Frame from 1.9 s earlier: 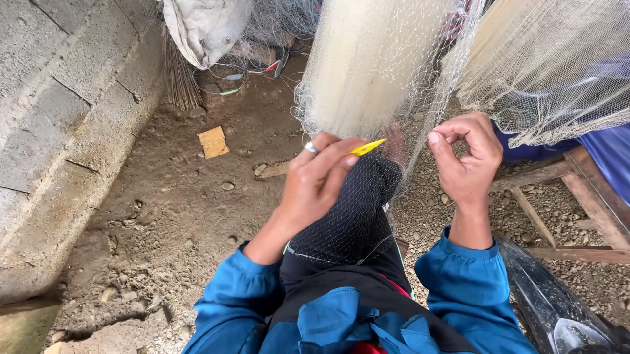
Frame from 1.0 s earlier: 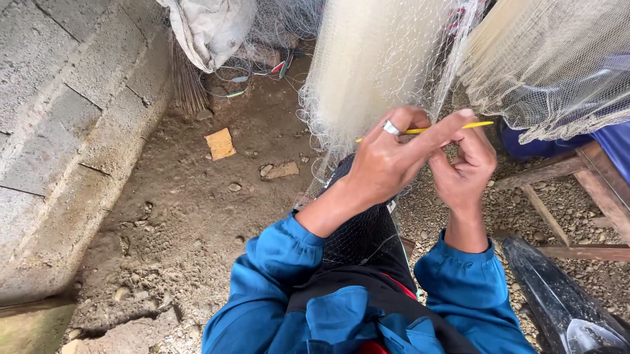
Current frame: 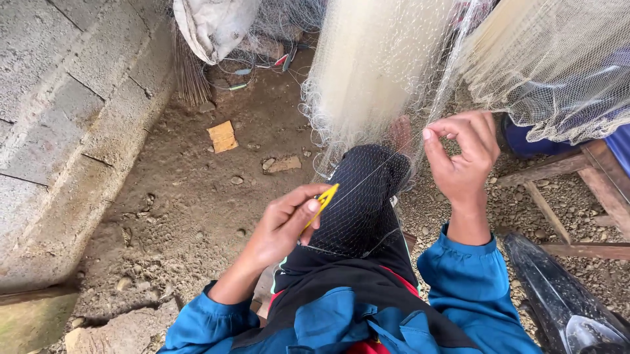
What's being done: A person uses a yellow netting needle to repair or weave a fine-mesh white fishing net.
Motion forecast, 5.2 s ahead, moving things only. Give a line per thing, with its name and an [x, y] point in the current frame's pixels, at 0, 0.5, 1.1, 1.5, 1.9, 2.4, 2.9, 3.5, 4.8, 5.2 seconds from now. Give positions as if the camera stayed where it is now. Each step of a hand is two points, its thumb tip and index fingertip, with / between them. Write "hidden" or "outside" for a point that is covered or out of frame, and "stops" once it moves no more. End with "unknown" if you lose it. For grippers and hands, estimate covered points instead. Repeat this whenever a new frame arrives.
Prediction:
yellow netting needle: [320, 205] [382, 256] [391, 138] [393, 136] [403, 133] [448, 141] [473, 252] [402, 240] [417, 98] [443, 74]
white fine-mesh fishing net: [381, 71] [381, 72] [387, 71] [392, 69] [392, 69] [419, 58] [418, 55] [393, 77] [412, 55] [409, 53]
left hand: [313, 203]/[329, 190] [376, 253]/[397, 234] [384, 140]/[409, 129] [387, 140]/[415, 126] [406, 138]/[431, 133] [454, 154]/[478, 161] [481, 262]/[486, 261] [398, 244]/[402, 240] [467, 122]/[460, 128] [486, 108]/[463, 118]
right hand: [430, 125]/[428, 130] [426, 142]/[432, 140] [440, 142]/[433, 135] [442, 141]/[434, 136] [463, 143]/[446, 143] [459, 130]/[442, 143] [468, 121]/[453, 125] [464, 133]/[449, 129] [489, 127]/[485, 131] [483, 125]/[481, 130]

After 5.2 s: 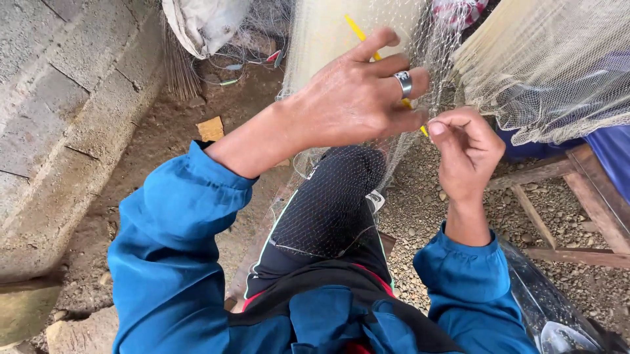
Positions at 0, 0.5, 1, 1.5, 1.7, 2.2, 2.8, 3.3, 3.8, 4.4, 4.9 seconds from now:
yellow netting needle: [384, 67] [381, 67] [402, 134] [328, 219] [291, 273] [248, 277] [165, 281] [176, 301] [209, 330] [295, 325] outside
white fine-mesh fishing net: [359, 44] [371, 39] [372, 62] [359, 70] [354, 71] [347, 72] [322, 66] [309, 68] [311, 68] [312, 69] [316, 70]
left hand: [427, 104]/[406, 114] [410, 95]/[392, 118] [438, 173]/[443, 182] [339, 240]/[359, 238] [284, 264]/[303, 269] [241, 275]/[258, 275] [186, 277]/[184, 275] [180, 306]/[201, 298] [199, 327]/[234, 327] [288, 330]/[314, 326] outside
right hand: [434, 123]/[434, 127] [428, 127]/[429, 129] [434, 140]/[430, 132] [396, 118]/[398, 118] [417, 126]/[422, 122] [383, 136]/[387, 124] [340, 117]/[344, 105] [337, 113]/[338, 103] [331, 118]/[334, 113] [328, 122]/[334, 115] [347, 120]/[353, 117]

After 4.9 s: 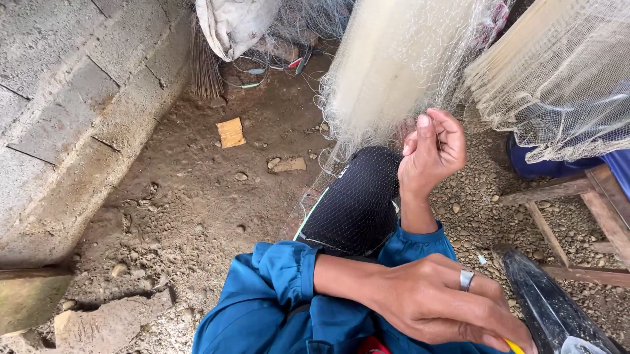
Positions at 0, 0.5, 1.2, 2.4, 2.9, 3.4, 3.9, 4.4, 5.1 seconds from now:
yellow netting needle: [510, 344] [510, 342] [510, 329] [521, 321] [434, 114] [369, 118] [375, 120] [367, 127] [389, 117]
left hand: [496, 344]/[525, 340] [495, 341]/[524, 338] [498, 331]/[529, 327] [503, 324]/[537, 316] [445, 132]/[458, 112] [383, 116]/[398, 116] [378, 125]/[399, 119] [366, 131]/[383, 126] [394, 120]/[414, 122]
right hand: [425, 118]/[430, 116] [431, 114]/[441, 116] [440, 111]/[446, 109] [441, 127]/[443, 126] [435, 134]/[427, 104] [426, 134]/[425, 124] [421, 136]/[422, 128] [413, 134]/[416, 129] [418, 132]/[420, 135]

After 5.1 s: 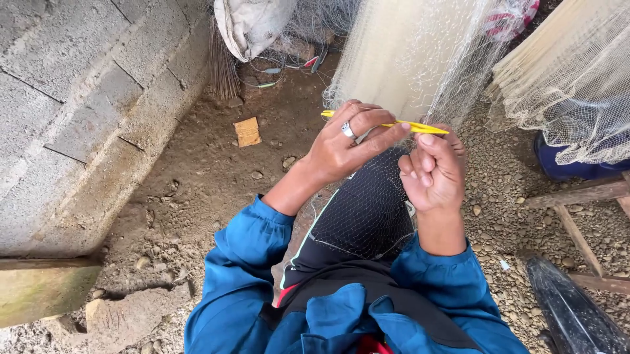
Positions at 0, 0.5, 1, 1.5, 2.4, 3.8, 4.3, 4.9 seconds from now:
yellow netting needle: [386, 123] [422, 135] [419, 248] [366, 241] [400, 277] [358, 149] [354, 181] [547, 319]
white fine-mesh fishing net: [408, 64] [412, 65] [411, 68] [392, 71] [393, 72] [405, 71] [406, 75] [405, 76]
left hand: [392, 127]/[411, 129] [425, 144]/[435, 126] [412, 258]/[426, 255] [357, 231]/[372, 232] [393, 267]/[406, 268] [347, 156]/[366, 139] [345, 187]/[356, 165] [582, 345]/outside
right hand: [422, 137]/[423, 139] [416, 145]/[417, 152] [413, 132]/[417, 128] [412, 144]/[410, 137] [417, 138]/[416, 134] [516, 124]/[548, 117] [494, 118]/[493, 118] [485, 121]/[493, 118]

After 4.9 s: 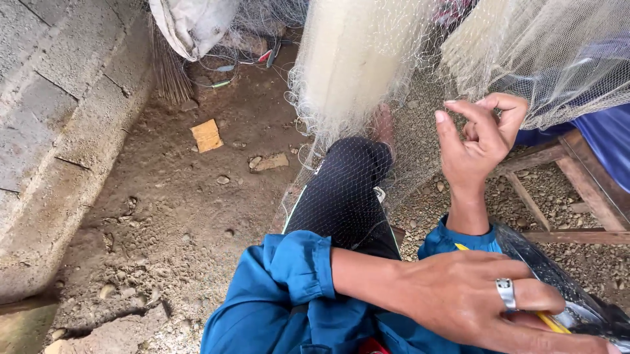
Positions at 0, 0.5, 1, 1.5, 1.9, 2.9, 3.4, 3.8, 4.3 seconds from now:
yellow netting needle: [517, 290] [533, 294] [540, 292] [419, 124] [418, 118] [465, 160] [417, 137] [421, 133] [420, 149]
left hand: [549, 309]/[592, 342] [573, 330]/[613, 344] [587, 336]/[577, 315] [402, 133]/[421, 117] [402, 126]/[419, 109] [464, 165]/[469, 176] [415, 153]/[404, 106] [420, 144]/[414, 104] [419, 160]/[415, 124]
right hand: [442, 106]/[449, 102] [439, 103]/[446, 101] [441, 110]/[455, 104] [469, 106]/[471, 103] [470, 108]/[477, 101] [439, 108]/[439, 104] [449, 104]/[454, 103] [453, 109]/[459, 106] [453, 110]/[459, 106]

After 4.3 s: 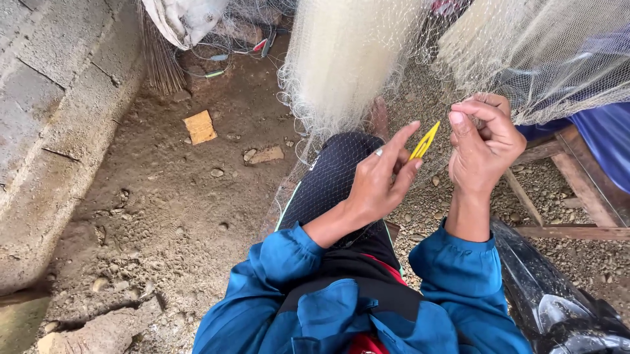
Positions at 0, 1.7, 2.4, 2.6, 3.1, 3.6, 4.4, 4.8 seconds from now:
yellow netting needle: [418, 150] hidden [415, 41] [356, 55] [360, 63] [355, 69] [354, 88] [354, 86]
white fine-mesh fishing net: [352, 64] [414, 77] [375, 1] [359, 21] [342, 18] [337, 27] [332, 33] [333, 34]
left hand: [417, 161]/[414, 125] outside [399, 63]/[407, 38] [348, 68]/[355, 57] [385, 73]/[393, 42] [378, 77]/[376, 83] [376, 96]/[374, 102] [377, 94]/[374, 102]
right hand: [454, 110]/[460, 106] [440, 105]/[449, 100] [412, 112]/[419, 111] [388, 57]/[398, 53] [440, 64]/[439, 68] [442, 66]/[443, 77] [397, 88]/[398, 82] [391, 91]/[396, 81]

